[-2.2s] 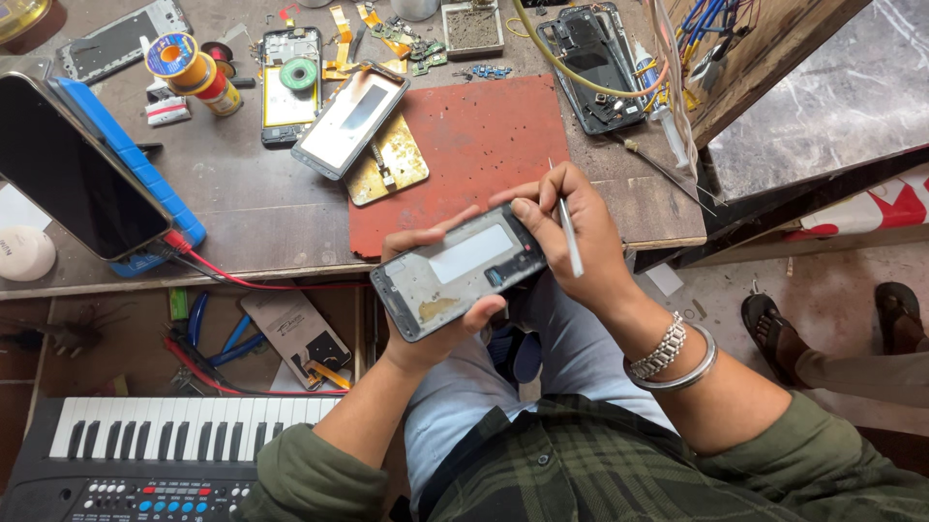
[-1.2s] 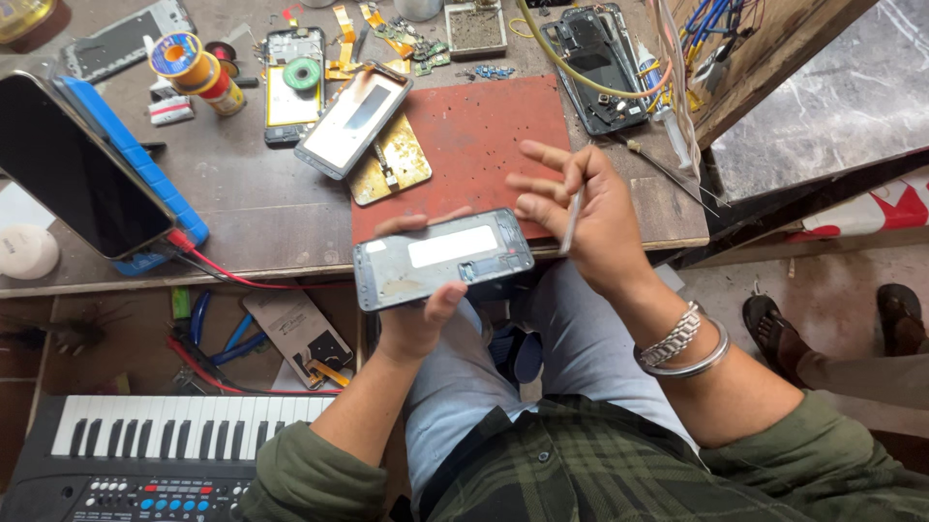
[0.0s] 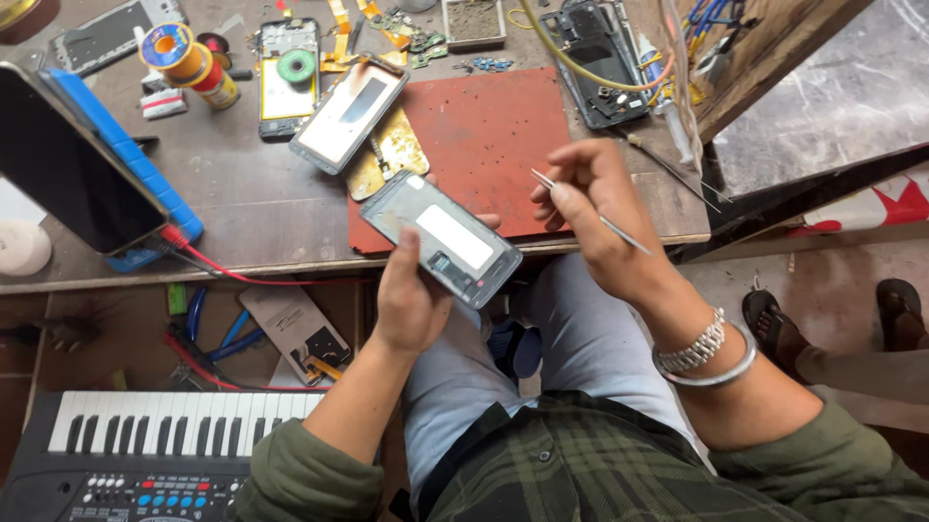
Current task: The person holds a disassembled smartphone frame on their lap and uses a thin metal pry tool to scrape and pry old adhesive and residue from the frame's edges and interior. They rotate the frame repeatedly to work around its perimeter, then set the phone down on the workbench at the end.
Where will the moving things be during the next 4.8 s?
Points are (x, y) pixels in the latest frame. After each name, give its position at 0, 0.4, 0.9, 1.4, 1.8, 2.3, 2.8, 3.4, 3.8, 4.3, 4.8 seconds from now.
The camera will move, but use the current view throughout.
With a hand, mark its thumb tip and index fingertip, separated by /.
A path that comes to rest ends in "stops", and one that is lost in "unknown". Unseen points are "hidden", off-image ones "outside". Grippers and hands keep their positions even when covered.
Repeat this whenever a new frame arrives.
gray smartphone frame with white label: (441, 239) (452, 245) (456, 251) (452, 243) (456, 254) (457, 254) (458, 256) (460, 253) (460, 255) (455, 253) (487, 273)
thin metal tweezers: (591, 212) (572, 266) (532, 235) (514, 214) (517, 233) (511, 216) (515, 225) (512, 220) (512, 216) (522, 218) (531, 213)
left hand: (402, 230)/(432, 185) (451, 246)/(473, 208) (454, 251)/(463, 217) (452, 248)/(456, 210) (451, 256)/(456, 214) (450, 257)/(453, 209) (454, 260)/(450, 211) (458, 257)/(450, 204) (457, 261)/(454, 208) (446, 256)/(451, 211) (485, 276)/(480, 220)
right hand: (559, 188)/(554, 162) (534, 260)/(538, 254) (492, 225)/(504, 222) (476, 207)/(489, 209) (481, 221)/(497, 223) (475, 207)/(486, 211) (475, 208)/(488, 212) (474, 203)/(483, 207) (472, 199)/(479, 203) (470, 214)/(481, 198) (492, 170)/(509, 177)

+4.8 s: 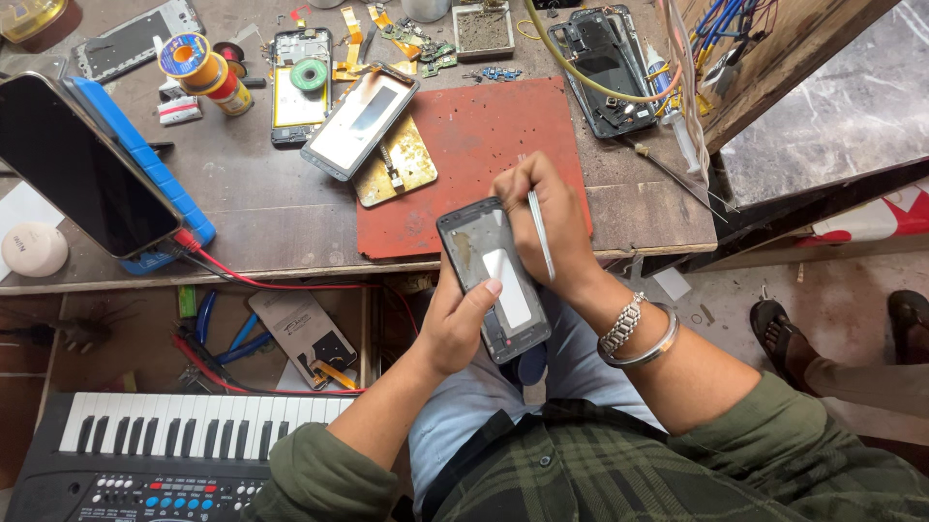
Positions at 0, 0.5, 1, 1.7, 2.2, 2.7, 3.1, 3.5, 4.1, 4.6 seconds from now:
gray smartphone frame with white label: (493, 280) (483, 273) (483, 275) (484, 278) (508, 292) (517, 297) stops
thin metal tweezers: (539, 220) (542, 222) (557, 219) (564, 217) (602, 224) (583, 252) (573, 259) (579, 237) (580, 249) (581, 250)
left hand: (492, 283)/(487, 227) (476, 276)/(477, 228) (476, 276)/(490, 227) (473, 276)/(497, 232) (488, 273)/(509, 258) (497, 276)/(518, 258) stops
right hand: (500, 177)/(516, 185) (488, 211)/(514, 200) (497, 196)/(527, 181) (501, 186)/(538, 173) (554, 189)/(554, 159) (538, 245)/(540, 236) (535, 242)/(543, 240) (525, 230)/(538, 232) stops

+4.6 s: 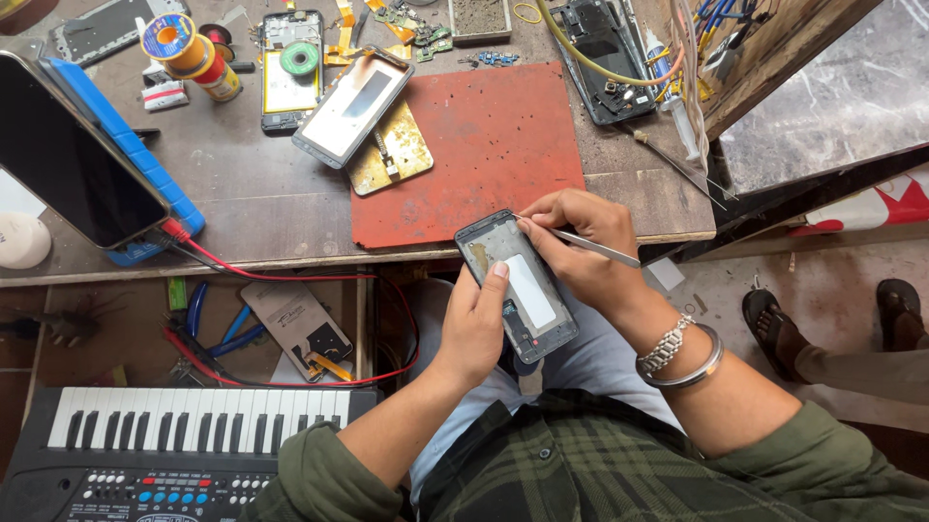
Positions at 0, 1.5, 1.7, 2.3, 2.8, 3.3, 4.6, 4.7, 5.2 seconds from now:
gray smartphone frame with white label: (515, 286) (524, 293) (531, 299) (522, 290) stops
thin metal tweezers: (578, 239) (584, 221) (576, 228) (630, 224) (619, 238) (581, 249) (571, 258) stops
left hand: (498, 266)/(513, 249) (507, 272)/(523, 251) (515, 279)/(531, 257) (503, 266)/(524, 251) (504, 267)/(522, 250) (506, 270)/(519, 245) stops
right hand: (524, 222)/(536, 226) (528, 211)/(554, 209) (532, 199)/(559, 206) (591, 173)/(585, 172) (570, 200)/(577, 199) (538, 233)/(545, 226) (533, 233)/(546, 237) stops

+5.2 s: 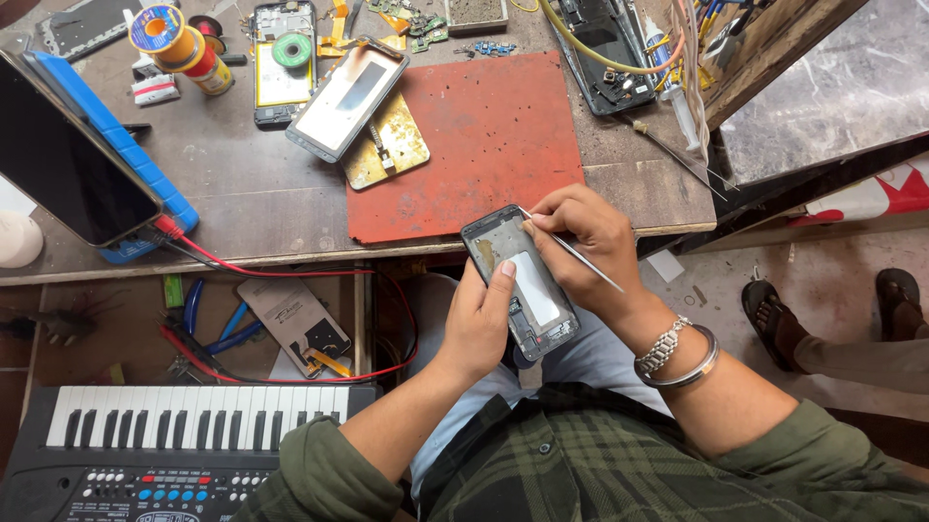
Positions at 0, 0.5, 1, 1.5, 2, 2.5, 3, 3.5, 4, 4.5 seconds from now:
thin metal tweezers: (570, 249) (576, 241) (576, 239) (572, 201) (586, 217) (585, 224) (580, 227) stops
right hand: (532, 227)/(546, 233) (528, 223)/(543, 230) (528, 221)/(543, 227) (524, 213)/(528, 206) (539, 217)/(539, 206) (540, 219)/(548, 220) (536, 218)/(546, 219) (533, 220)/(543, 218) stops

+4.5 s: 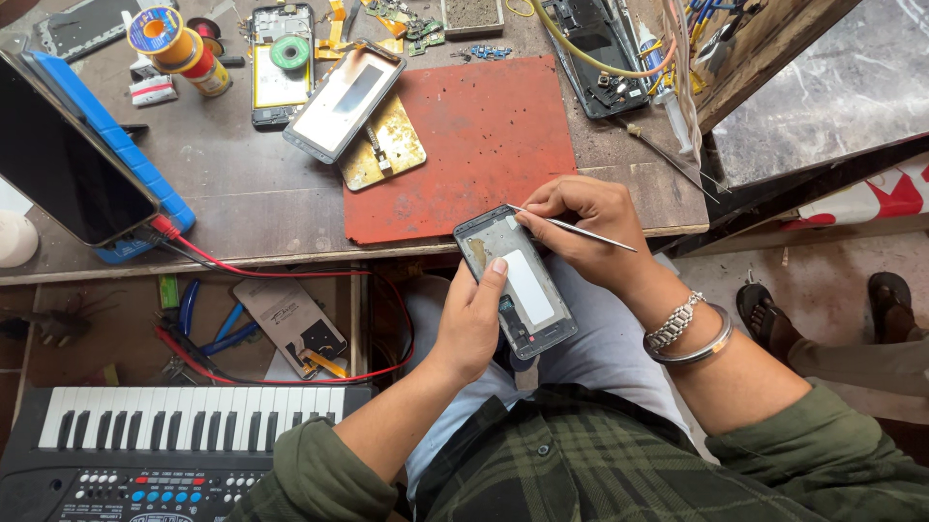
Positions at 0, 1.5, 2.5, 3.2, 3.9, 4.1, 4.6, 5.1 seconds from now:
gray smartphone frame with white label: (515, 280) (513, 281) (514, 291) (482, 225) (484, 264) (469, 257) (416, 225) (416, 231)
thin metal tweezers: (572, 228) (571, 204) (630, 209) (643, 254) (591, 260) (603, 242) (605, 267) (553, 255)
left hand: (496, 263)/(513, 247) (503, 260)/(518, 253) (515, 285)/(528, 256) (485, 267)/(417, 175) (477, 260)/(468, 194) (454, 249)/(458, 194) (418, 221)/(318, 174) (412, 222)/(331, 172)
right hand: (525, 219)/(535, 218) (512, 216)/(511, 201) (559, 197)/(590, 184) (572, 236)/(594, 222) (525, 244)/(555, 242) (550, 214)/(580, 201) (559, 240)/(553, 218) (504, 249)/(518, 245)

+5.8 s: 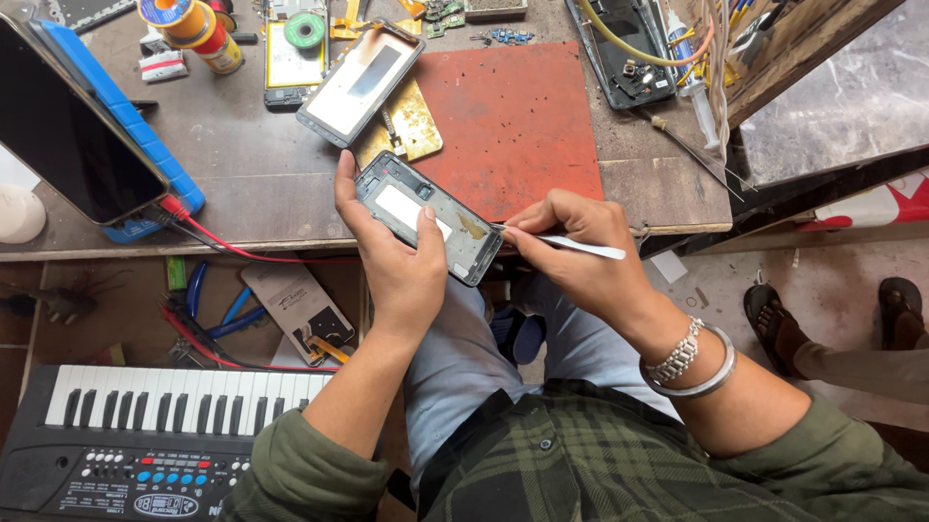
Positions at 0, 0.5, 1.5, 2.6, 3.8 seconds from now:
gray smartphone frame with white label: (428, 219) (435, 216) (438, 219) (461, 238) (513, 274)
thin metal tweezers: (559, 241) (499, 179) (497, 168) (517, 148) (612, 212)
left hand: (426, 212)/(342, 155) (430, 210)/(351, 155) (435, 210)/(354, 155) (460, 233)/(379, 155) (503, 261)/(453, 174)
right hand: (511, 234)/(525, 238) (446, 180)/(465, 180) (431, 170)/(455, 171) (458, 157)/(474, 145) (550, 232)/(581, 197)

